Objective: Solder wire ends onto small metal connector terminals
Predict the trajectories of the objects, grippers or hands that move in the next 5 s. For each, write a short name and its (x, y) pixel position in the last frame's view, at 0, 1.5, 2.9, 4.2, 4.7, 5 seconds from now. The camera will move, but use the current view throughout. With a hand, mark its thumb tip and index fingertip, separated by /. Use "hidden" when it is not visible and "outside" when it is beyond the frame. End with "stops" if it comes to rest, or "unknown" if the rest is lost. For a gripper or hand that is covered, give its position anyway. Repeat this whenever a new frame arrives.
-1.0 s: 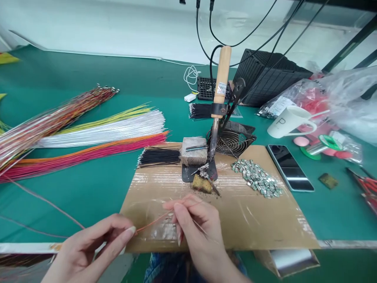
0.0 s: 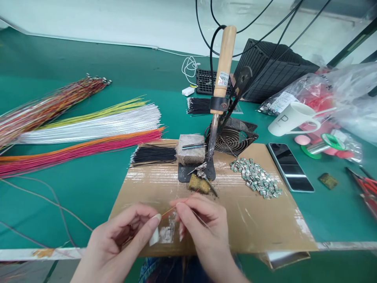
bunch of thin colored wires: (166, 213) (175, 220) (175, 197) (189, 193) (190, 197) (190, 198)
strand of silver solder wire: (203, 222) (211, 225) (217, 213) (222, 214) (223, 213) (225, 215)
left hand: (162, 218)/(154, 218) (168, 210)/(164, 214) (166, 199)/(165, 198) (190, 194)/(186, 203) (189, 197)/(182, 210) (189, 199)/(183, 207)
right hand: (178, 206)/(168, 209) (183, 215)/(182, 224) (190, 195)/(186, 197) (196, 195)/(192, 200) (197, 197)/(191, 197) (198, 199)/(191, 201)

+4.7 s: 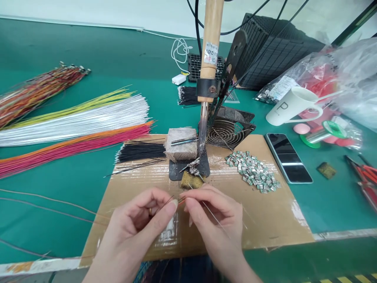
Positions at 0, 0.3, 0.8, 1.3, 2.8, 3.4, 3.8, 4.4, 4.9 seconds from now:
bunch of thin colored wires: (178, 200) (179, 202) (179, 205) (180, 207) (181, 204) (182, 201) (181, 200) (185, 203) (188, 198)
strand of silver solder wire: (214, 218) (217, 220) (217, 223) (219, 225) (218, 226) (220, 243) (211, 245) (220, 225) (219, 224)
left hand: (177, 201)/(171, 215) (177, 204)/(172, 211) (180, 206)/(173, 213) (181, 208)/(175, 216) (181, 204)/(175, 207) (184, 204)/(175, 208) (183, 203)/(175, 205) (184, 206)/(177, 211) (188, 201)/(181, 207)
right hand: (186, 201)/(178, 202) (187, 202)/(179, 206) (188, 205)/(182, 209) (188, 208)/(183, 213) (193, 206)/(184, 210) (198, 215)/(189, 197) (191, 219)/(186, 197) (191, 204)/(184, 212) (192, 203)/(185, 211)

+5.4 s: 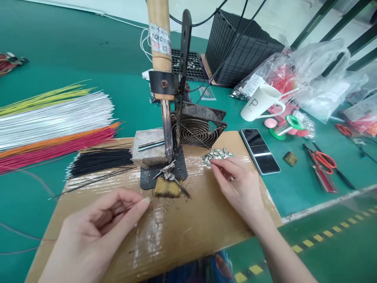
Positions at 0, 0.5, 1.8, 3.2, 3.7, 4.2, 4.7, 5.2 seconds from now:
bunch of thin colored wires: (143, 209) (132, 203) (142, 197) (141, 178) stops
strand of silver solder wire: (234, 189) (240, 199) (206, 212) (200, 196) stops
small metal connector terminal: hidden hidden (171, 187) (170, 163) stops
right hand: (215, 165)/(208, 164) (209, 176)/(207, 179) (193, 192)/(187, 179) (183, 181)/(183, 185) stops

